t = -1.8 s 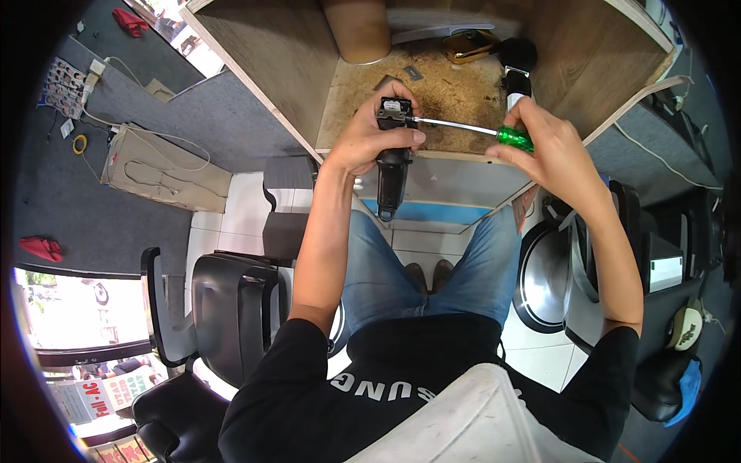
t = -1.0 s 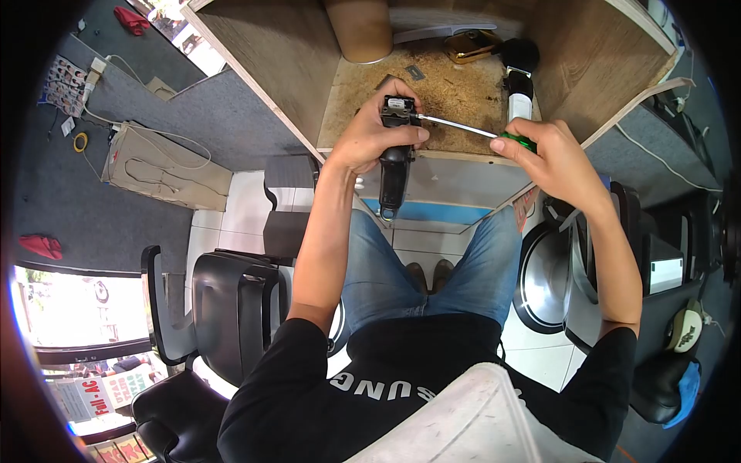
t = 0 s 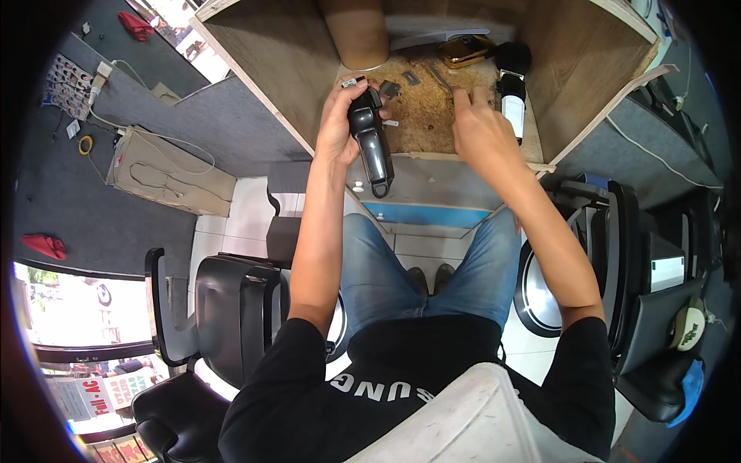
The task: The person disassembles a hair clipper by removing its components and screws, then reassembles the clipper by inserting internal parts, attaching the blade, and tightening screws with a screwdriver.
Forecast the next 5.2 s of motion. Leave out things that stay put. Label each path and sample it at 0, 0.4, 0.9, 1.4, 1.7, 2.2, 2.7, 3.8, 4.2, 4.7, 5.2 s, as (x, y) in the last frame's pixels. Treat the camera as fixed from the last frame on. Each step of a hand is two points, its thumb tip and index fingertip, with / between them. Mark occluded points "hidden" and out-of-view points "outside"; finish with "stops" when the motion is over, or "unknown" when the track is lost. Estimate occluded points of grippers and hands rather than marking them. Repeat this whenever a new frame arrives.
black hair clipper: (369, 139) (374, 137) (368, 135) (358, 131) (359, 134) (366, 137) (365, 138) (381, 143) stops
green-handled screwdriver: (443, 83) (434, 78) (434, 82) hidden hidden hidden hidden hidden (428, 72) stops
small grey cutter blade: (411, 78) (411, 78) (411, 78) (411, 78) (411, 78) (410, 80) (410, 62) (412, 81) (412, 83) (412, 87) (412, 90)
left hand: (360, 83)/(364, 78) (364, 82)/(366, 78) (337, 83)/(365, 83) (329, 74)/(365, 74) (334, 75)/(369, 74) (346, 79)/(378, 79) (345, 78)/(377, 79) (377, 90)/(388, 91) (372, 90)/(384, 91) (376, 94)/(388, 95) (362, 79)/(393, 95)
right hand: (466, 123)/(464, 100) (460, 113)/(456, 96) (450, 108)/(449, 93) (414, 89)/(411, 83) (421, 79)/(416, 74) (412, 86)/(418, 75) (424, 70)/(410, 53) (413, 89)/(419, 80) (452, 70)/(454, 72) (442, 72)/(440, 78) (409, 92)/(408, 77)

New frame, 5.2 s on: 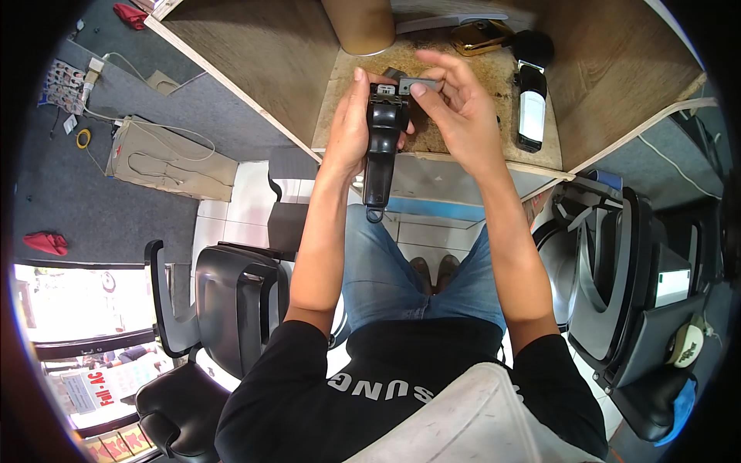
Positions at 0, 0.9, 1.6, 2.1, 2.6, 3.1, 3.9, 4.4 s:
small grey cutter blade: (417, 87) (393, 91) (387, 90) (389, 89) (391, 86) (393, 85) (391, 91) (388, 90)
left hand: (359, 69)/(396, 87) (398, 85)/(403, 92) (388, 91)/(393, 92) (385, 88)/(392, 92) (387, 83)/(394, 91) (372, 77)/(392, 94) (380, 93)/(399, 91) (377, 91)/(395, 93)
right hand: (415, 86)/(414, 67) (410, 93)/(403, 83) (405, 92)/(405, 93) (404, 90)/(406, 96) (404, 88)/(407, 92) (403, 90)/(406, 93) (406, 94)/(409, 100) (402, 92)/(407, 95)

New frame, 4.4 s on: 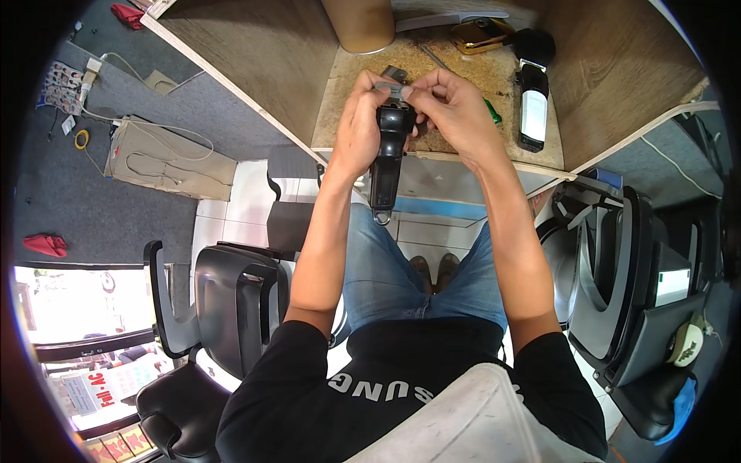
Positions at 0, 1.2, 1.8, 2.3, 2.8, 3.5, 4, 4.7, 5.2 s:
black hair clipper: (389, 150) (389, 151) (359, 139) (361, 140) stops
small grey cutter blade: (389, 89) (388, 93) (346, 68) (351, 74) (353, 73) stops
large silver clipper blade: (395, 73) (395, 73) (395, 73) (395, 73) (395, 73) (390, 65) (424, 76) (381, 85) (383, 85)
left hand: (378, 90)/(396, 92) (386, 96)/(394, 92) (350, 71)/(355, 75) (352, 76)/(356, 81) (355, 77)/(361, 81) (354, 75)/(360, 76) (357, 76)/(363, 78) stops
right hand: (403, 91)/(408, 94) (403, 96)/(408, 94) (483, 62)/(485, 59) (444, 95)/(444, 94) (433, 86)/(436, 84) (391, 73)/(401, 62) (395, 81)/(413, 72) (389, 86)/(389, 68) (392, 83)/(391, 70)

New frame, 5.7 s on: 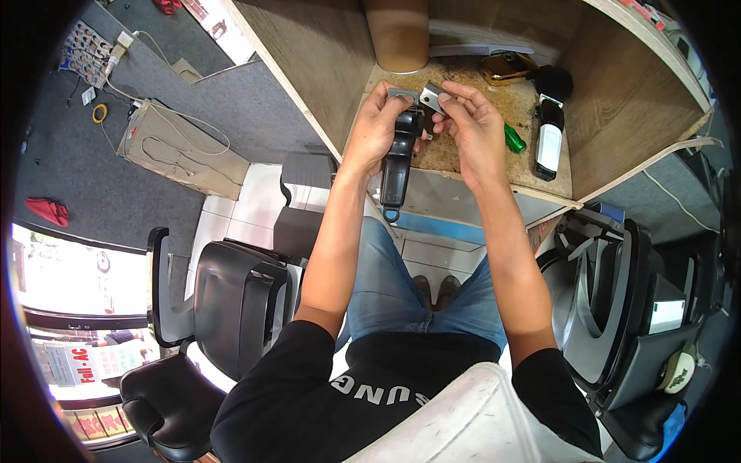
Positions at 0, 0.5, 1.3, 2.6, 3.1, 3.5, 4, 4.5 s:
large silver clipper blade: (435, 98) (432, 98) (413, 87) (436, 92) (428, 91) (411, 102) stops
left hand: (408, 97)/(409, 95) (388, 75)/(415, 97) (372, 71)/(422, 104) (376, 74)/(414, 106) (379, 74)/(415, 104) (380, 70)/(422, 106) (423, 89)/(416, 100) (419, 91)/(414, 99)
right hand: (442, 97)/(441, 86) (442, 97)/(440, 85) (427, 87)/(422, 74) (449, 93)/(446, 82) (443, 93)/(441, 79) (425, 95)/(422, 86) stops

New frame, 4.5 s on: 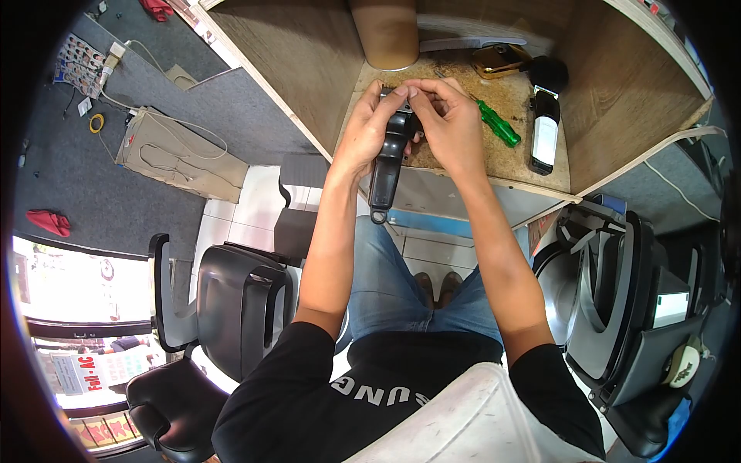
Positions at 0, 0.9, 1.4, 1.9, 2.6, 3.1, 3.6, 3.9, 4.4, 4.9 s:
right hand: (410, 92)/(408, 86) (472, 80)/(461, 74) (466, 146)/(466, 141) (465, 126)/(469, 125) (416, 103)/(411, 94) (408, 110)/(409, 105) (405, 102)/(414, 94) (429, 89)/(431, 85) (487, 110)/(493, 101) (519, 129)/(513, 102)

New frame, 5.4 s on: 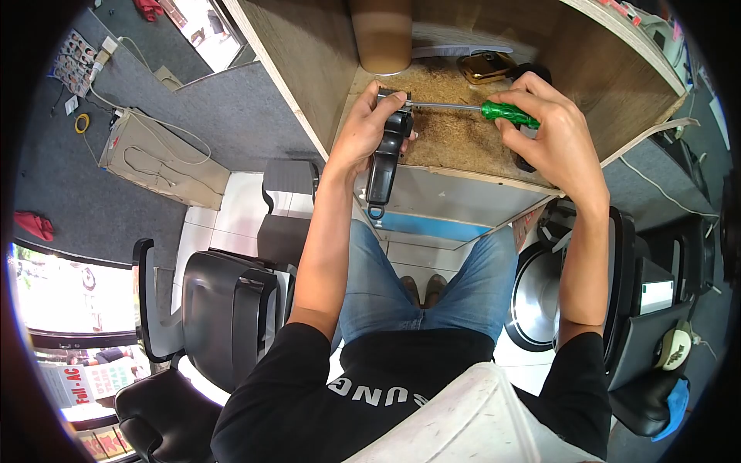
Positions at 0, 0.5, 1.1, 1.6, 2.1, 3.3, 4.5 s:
green-handled screwdriver: (480, 109) (470, 94) (454, 95) (462, 88) (468, 88) (457, 76) (458, 83)
right hand: (508, 124)/(500, 99) (509, 106)/(498, 87) (501, 94)/(508, 87) (484, 93)/(506, 84) (488, 88)/(501, 83) (451, 45)/(478, 20) (472, 49)/(504, 42)

